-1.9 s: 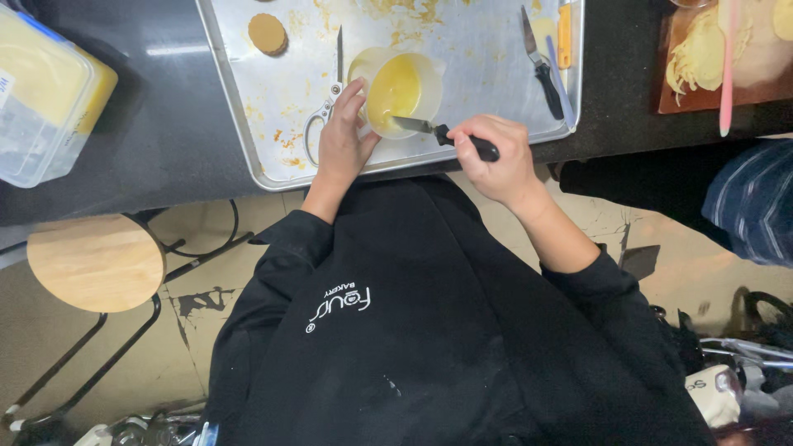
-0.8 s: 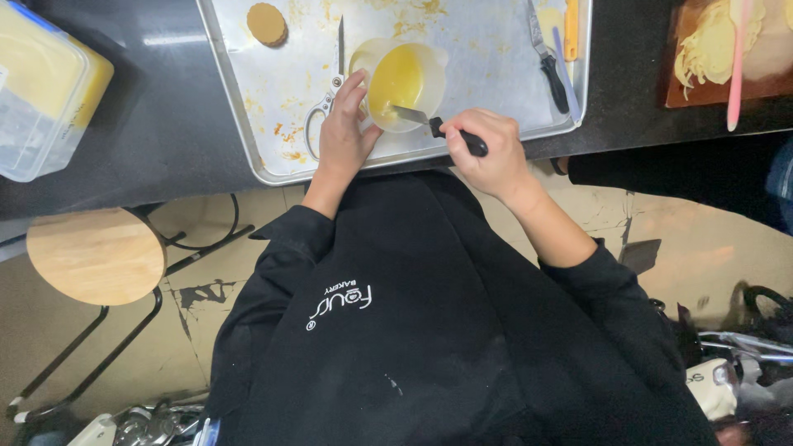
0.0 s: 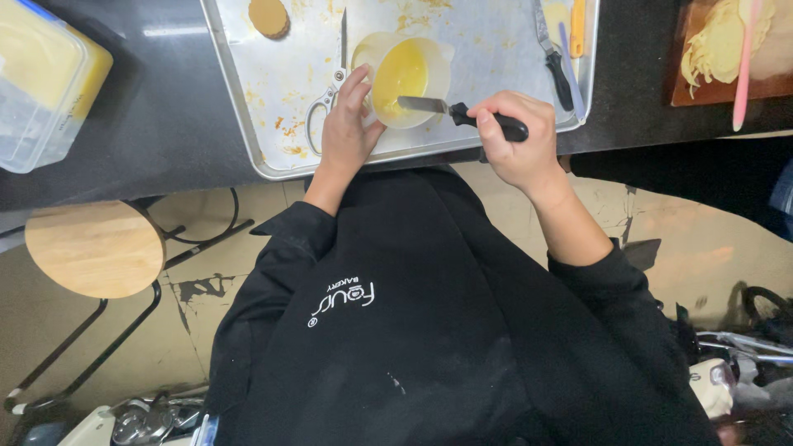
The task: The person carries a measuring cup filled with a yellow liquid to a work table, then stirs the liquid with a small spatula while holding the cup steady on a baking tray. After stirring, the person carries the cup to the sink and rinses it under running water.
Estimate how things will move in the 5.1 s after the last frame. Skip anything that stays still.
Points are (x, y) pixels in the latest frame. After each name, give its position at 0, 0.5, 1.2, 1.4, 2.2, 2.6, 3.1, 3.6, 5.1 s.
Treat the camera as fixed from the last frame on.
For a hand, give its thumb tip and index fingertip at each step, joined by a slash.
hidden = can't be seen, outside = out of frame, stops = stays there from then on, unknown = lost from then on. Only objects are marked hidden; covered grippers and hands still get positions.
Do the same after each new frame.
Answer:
black-handled offset spatula: (460, 114) (453, 123) (453, 115) (439, 125) (460, 127) (451, 121) (446, 127) (444, 125) (445, 115)
right hand: (480, 112)/(478, 116) (468, 124)/(468, 126) (470, 115)/(470, 120) (452, 129)/(450, 131) (481, 126)/(478, 130) (461, 123)/(462, 126) (458, 129)/(460, 132) (452, 130)/(455, 133) (457, 118)/(457, 121)

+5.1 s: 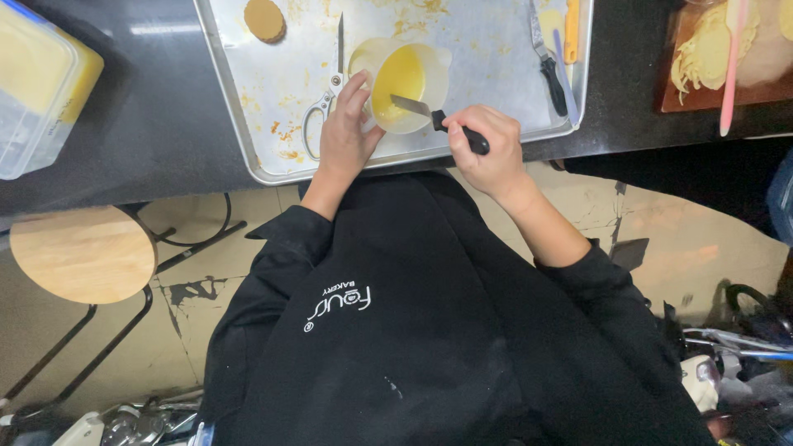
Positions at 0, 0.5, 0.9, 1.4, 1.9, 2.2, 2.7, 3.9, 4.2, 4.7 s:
black-handled offset spatula: (439, 120) (440, 123) (452, 121) (455, 121) (460, 117) (450, 125) (452, 127) (462, 120) (431, 137) (442, 133)
right hand: (451, 123)/(451, 126) (454, 125)/(453, 127) (472, 120)/(470, 125) (474, 120)/(473, 125) (479, 117)/(478, 122) (462, 125)/(463, 128) (470, 128)/(470, 130) (485, 119)/(482, 122) (443, 142)/(443, 143) (455, 137)/(454, 138)

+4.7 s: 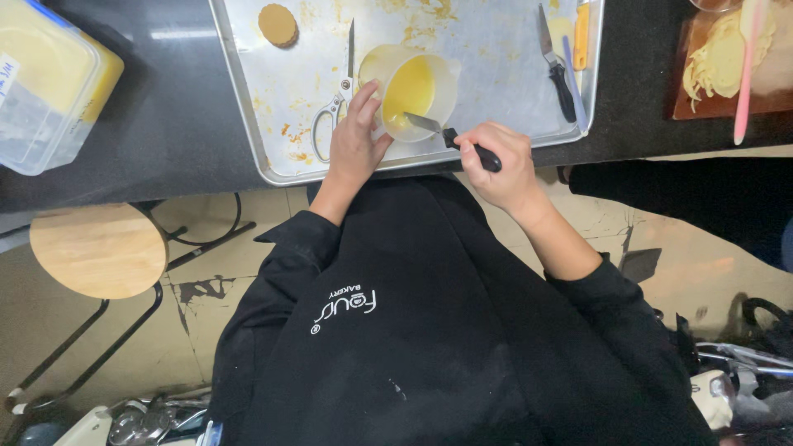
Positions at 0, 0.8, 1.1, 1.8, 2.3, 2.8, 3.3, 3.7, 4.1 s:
translucent plastic measuring cup: (411, 92) (410, 92) (409, 92) (409, 92) (409, 91) (410, 91) (413, 79) stops
black-handled offset spatula: (451, 138) (462, 131) (456, 141) (465, 132) (467, 133) (465, 133) (471, 113) (468, 113) (460, 116)
left hand: (392, 131)/(379, 95) (391, 130)/(376, 93) (390, 131)/(376, 93) (392, 130)/(377, 92) (391, 130)/(376, 92) (393, 132)/(378, 90) (401, 116)/(380, 68) (394, 112)/(378, 71) (390, 113)/(374, 75)
right hand: (464, 141)/(462, 142) (478, 136)/(477, 138) (470, 144)/(471, 146) (485, 133)/(483, 137) (485, 136)/(482, 140) (481, 140)/(479, 142) (478, 122)/(479, 119) (467, 121)/(469, 118) (460, 121)/(464, 118)

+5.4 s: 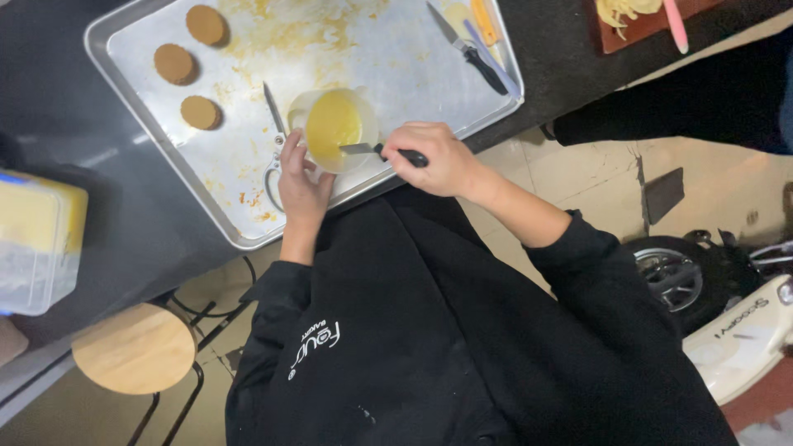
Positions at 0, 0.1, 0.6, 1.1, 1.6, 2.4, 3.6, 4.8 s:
translucent plastic measuring cup: (335, 129) (337, 130) (341, 129) (347, 129) (347, 129) (341, 127) (343, 111) (347, 138)
black-handled offset spatula: (382, 151) (391, 145) (393, 152) (397, 156) (402, 157) (384, 153) (490, 83) (465, 75)
left hand: (334, 164)/(303, 138) (337, 166)/(309, 139) (338, 169)/(308, 143) (341, 173)/(315, 145) (341, 175)/(317, 147) (341, 169)/(310, 141) (342, 151)/(317, 163) (341, 172)/(331, 162)
right hand: (390, 157)/(391, 153) (404, 146)/(403, 146) (406, 151)/(408, 154) (412, 154)/(413, 157) (416, 157)/(416, 159) (397, 148)/(395, 148) (548, 67)/(531, 73) (513, 69)/(511, 66)

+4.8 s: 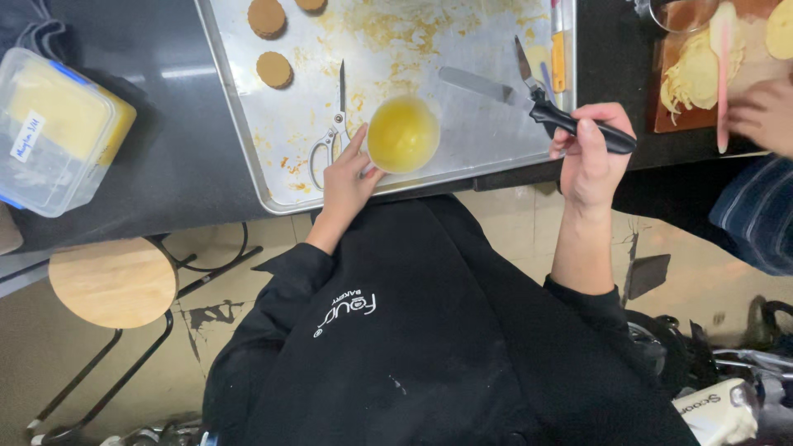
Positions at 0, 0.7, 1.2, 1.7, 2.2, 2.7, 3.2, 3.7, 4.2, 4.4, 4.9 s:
black-handled offset spatula: (540, 110) (443, 135) (420, 145) (446, 135) (427, 151) (430, 144) (432, 159) (439, 172) (452, 171) (462, 171) (453, 163)
left hand: (387, 164)/(381, 152) (388, 165)/(367, 169) (389, 165)/(368, 168) (388, 163)/(370, 165) (389, 166)/(368, 170) (388, 167)/(370, 168) (379, 171)/(367, 171) (366, 164)/(358, 172) (365, 169)/(359, 173) stops
right hand: (588, 119)/(584, 116) (451, 144)/(454, 137) (428, 147)/(430, 142) (459, 137)/(463, 134) (435, 154)/(438, 150) (437, 153)/(439, 147) (442, 167)/(445, 163) (454, 179)/(458, 178) (471, 174)/(473, 174) (484, 172)/(483, 173) (472, 165)/(472, 165)

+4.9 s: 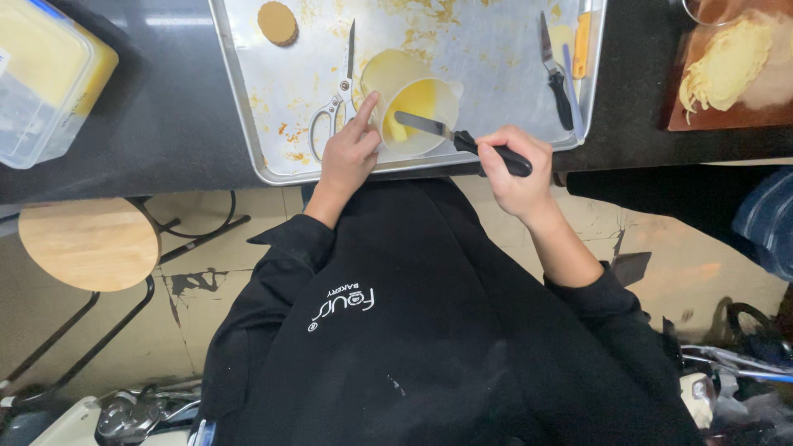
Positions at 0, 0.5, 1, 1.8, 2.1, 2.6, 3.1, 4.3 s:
black-handled offset spatula: (463, 141) (467, 133) (447, 126) (446, 150) (474, 135) (454, 140) (461, 154) (466, 130)
left hand: (370, 145)/(362, 147) (372, 143)/(362, 147) (374, 143)/(364, 146) (373, 143)/(372, 143) (372, 142)/(379, 136) (375, 141)/(370, 145) (374, 144)/(373, 140) (383, 134)/(378, 132)
right hand: (484, 146)/(484, 146) (496, 138)/(493, 139) (461, 134)/(463, 133) (460, 155)/(463, 156) (494, 142)/(494, 140) (468, 146)/(471, 145) (479, 162)/(483, 161) (487, 137)/(489, 136)

